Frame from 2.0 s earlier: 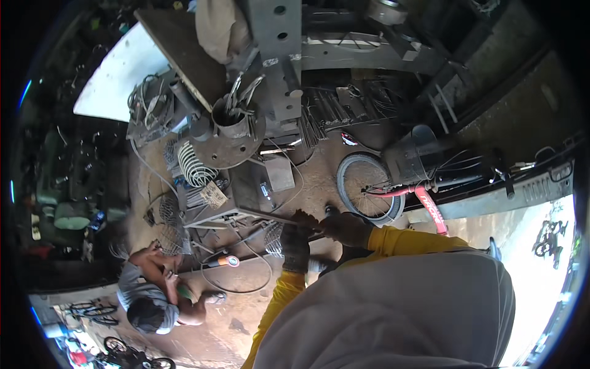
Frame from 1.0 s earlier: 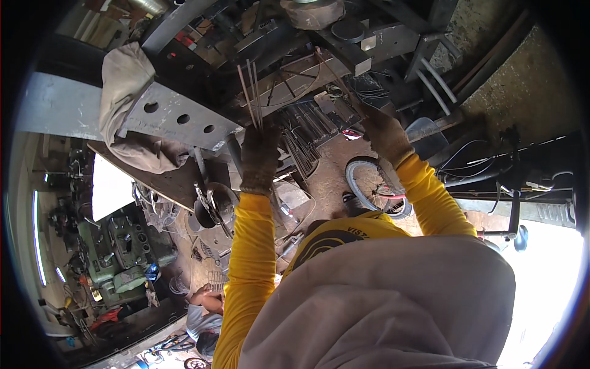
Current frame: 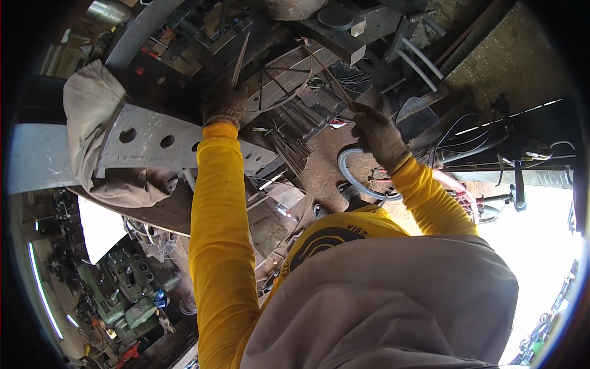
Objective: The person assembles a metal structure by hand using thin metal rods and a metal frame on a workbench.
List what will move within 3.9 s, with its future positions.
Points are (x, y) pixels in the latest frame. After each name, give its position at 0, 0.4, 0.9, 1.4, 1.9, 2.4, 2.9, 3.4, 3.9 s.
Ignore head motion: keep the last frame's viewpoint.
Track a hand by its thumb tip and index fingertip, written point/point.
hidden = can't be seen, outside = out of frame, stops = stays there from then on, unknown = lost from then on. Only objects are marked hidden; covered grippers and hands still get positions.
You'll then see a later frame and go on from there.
thin metal rod: (343, 92) (316, 95) (320, 94) (319, 83) (318, 78) (317, 78) (321, 68) (318, 57) (319, 57)
left hand: (242, 83)/(230, 79) (254, 84)/(242, 82) (250, 83)/(237, 74) (254, 83)/(244, 83) (250, 86)/(241, 90) (251, 86)/(239, 89) (257, 85)/(245, 87) (255, 84)/(243, 89) (258, 88)/(246, 89)
right hand: (355, 122)/(351, 111) (296, 114)/(287, 120) (308, 121)/(300, 112) (293, 103)/(282, 104) (304, 106)/(299, 104) (302, 98)/(294, 98) (308, 83)/(299, 87) (306, 84)/(308, 79) (311, 75)/(302, 79)

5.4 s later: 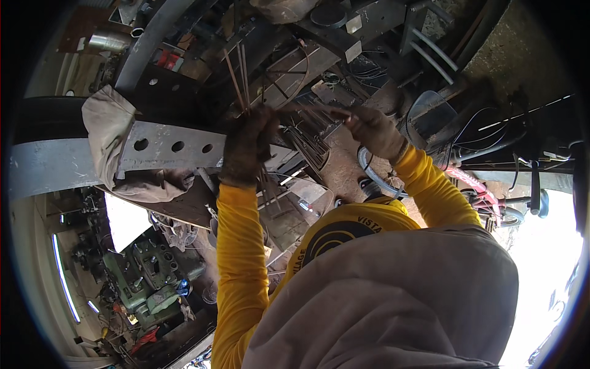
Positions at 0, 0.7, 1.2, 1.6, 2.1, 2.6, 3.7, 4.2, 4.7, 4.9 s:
bundle of thin straight metal rods: (247, 111) (236, 83) (239, 84) (242, 83) (247, 82) (246, 82) (246, 83) (241, 77) (282, 101) (284, 101)
thin metal rod: (318, 109) (341, 77) (332, 74) (328, 72) (320, 77) (322, 68) (318, 61) (306, 56) stops
left hand: (262, 113)/(266, 115) (245, 88)/(234, 93) (244, 89)/(236, 92) (248, 90)/(240, 89) (251, 93)/(245, 86) (251, 90)/(242, 82) (259, 90)/(242, 80) (246, 89)/(236, 88) (290, 118)/(280, 109) (292, 117)/(280, 108)
right hand: (347, 123)/(338, 109) (339, 109)/(335, 93) (332, 94)/(325, 91) (334, 85)/(323, 85) (316, 89)/(301, 90) (306, 90)/(313, 82) (316, 92)/(310, 75) (320, 65)/(296, 68) (325, 74)/(304, 69) (321, 68)/(298, 69)

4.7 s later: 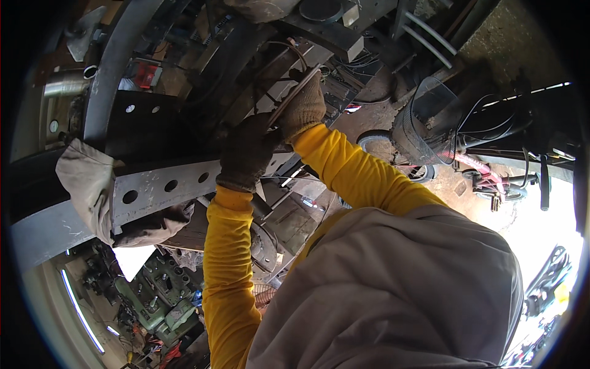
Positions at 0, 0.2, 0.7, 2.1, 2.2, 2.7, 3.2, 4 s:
bundle of thin straight metal rods: (277, 114) (279, 114) (267, 119) (278, 115) (281, 121) (287, 131) (285, 130) (277, 123)
left hand: (288, 133)/(276, 123) (291, 131)/(276, 122) (275, 137)/(262, 128) (281, 132)/(271, 122) (286, 132)/(275, 121) (286, 137)/(281, 125) (286, 138)/(279, 123) (278, 133)/(269, 119)
right hand: (320, 75)/(295, 71) (315, 69)/(288, 72) (299, 97)/(284, 101) (298, 98)/(292, 95) (300, 98)/(294, 96) (295, 103)/(293, 99) (305, 114)/(295, 94) (292, 114)/(285, 96)

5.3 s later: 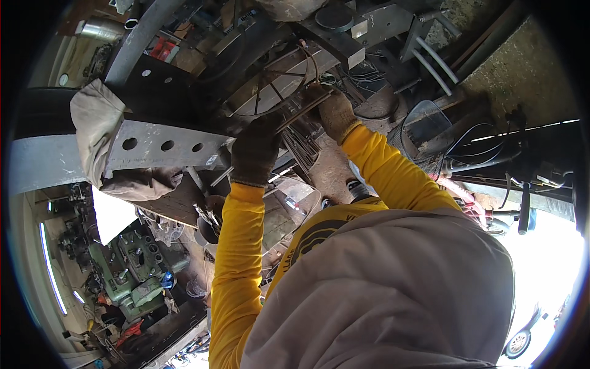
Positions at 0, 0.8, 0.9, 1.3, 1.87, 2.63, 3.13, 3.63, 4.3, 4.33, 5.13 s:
bundle of thin straight metal rods: (282, 127) (226, 129) (220, 128) (282, 129) (293, 127) (213, 194) (206, 253) (244, 286) (228, 241) (229, 243) (206, 183)
thin metal rod: (314, 66) (305, 64) (305, 64) (318, 67) (316, 67) (223, 104) (190, 186) (213, 248) (189, 182) (188, 187) hidden
left hand: (277, 134)/(277, 117) (230, 129)/(223, 112) (239, 134)/(230, 119) (290, 139)/(285, 127) (297, 133)/(293, 123) (215, 188)/(224, 174) (216, 250)/(214, 238) (255, 280)/(245, 273) (238, 245)/(236, 242) (239, 247)/(237, 243) (206, 179)/(208, 160)
right hand: (310, 108)/(300, 92) (292, 122)/(290, 111) (314, 101)/(312, 98) (316, 91)/(310, 94) (315, 105)/(311, 97) (281, 63)/(281, 72) (237, 127)/(235, 146) (234, 202)/(237, 201) (197, 182)/(198, 173) (193, 186)/(194, 176) (261, 202)/(257, 193)

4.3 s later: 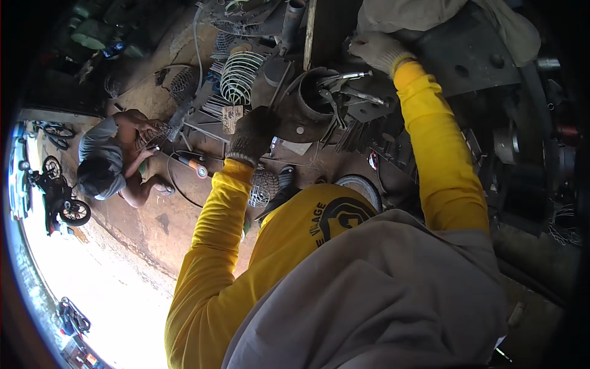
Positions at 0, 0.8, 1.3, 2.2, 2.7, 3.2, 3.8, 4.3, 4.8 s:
bundle of thin straight metal rods: (271, 107) (455, 129) (465, 125) (452, 97) stops
thin metal rod: hidden (433, 160) (464, 190) (458, 192) (459, 191) (457, 174) (458, 183) stops
left hand: (275, 123)/(276, 117) (464, 134)/(466, 128) (469, 140)/(462, 134) (452, 102)/(444, 93) (453, 105)/(447, 95) (453, 104)/(448, 94) (452, 103)/(440, 93) stops
right hand: (354, 52)/(356, 49) (419, 170)/(418, 160) (448, 211)/(451, 206) (441, 216)/(443, 210) (447, 204)/(446, 196) (451, 169)/(454, 163) (444, 188)/(450, 175) (442, 190)/(452, 175) (439, 191)/(450, 175)

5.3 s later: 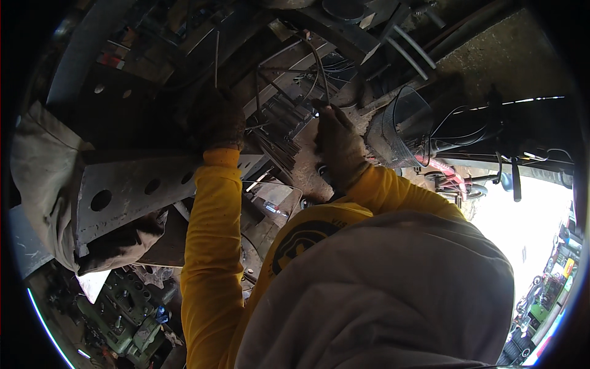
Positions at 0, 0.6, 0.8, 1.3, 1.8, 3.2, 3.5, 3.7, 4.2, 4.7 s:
bundle of thin straight metal rods: (217, 85) (214, 80) (212, 84) (216, 84) (210, 84) (217, 87) (215, 86) (200, 85) (254, 143) (253, 160)
thin metal rod: (326, 89) (322, 73) (319, 74) (321, 67) (311, 53) (303, 39) (302, 38) (305, 42) (358, 67) (330, 149)
left hand: (227, 84)/(218, 93) (227, 88)/(215, 91) (223, 86)/(214, 90) (225, 87)/(217, 94) (223, 85)/(210, 85) (227, 89)/(218, 95) (225, 87)/(216, 95) (213, 86)/(203, 94) (282, 154)/(279, 137) (278, 160)/(278, 154)
right hand: (321, 108)/(311, 107) (311, 99)/(299, 92) (310, 99)/(300, 96) (312, 89)/(294, 89) (301, 111)/(298, 92) (322, 70)/(301, 78) (316, 67)/(299, 77) (322, 82)/(308, 83) (311, 113)/(299, 112) (354, 153)/(348, 129)

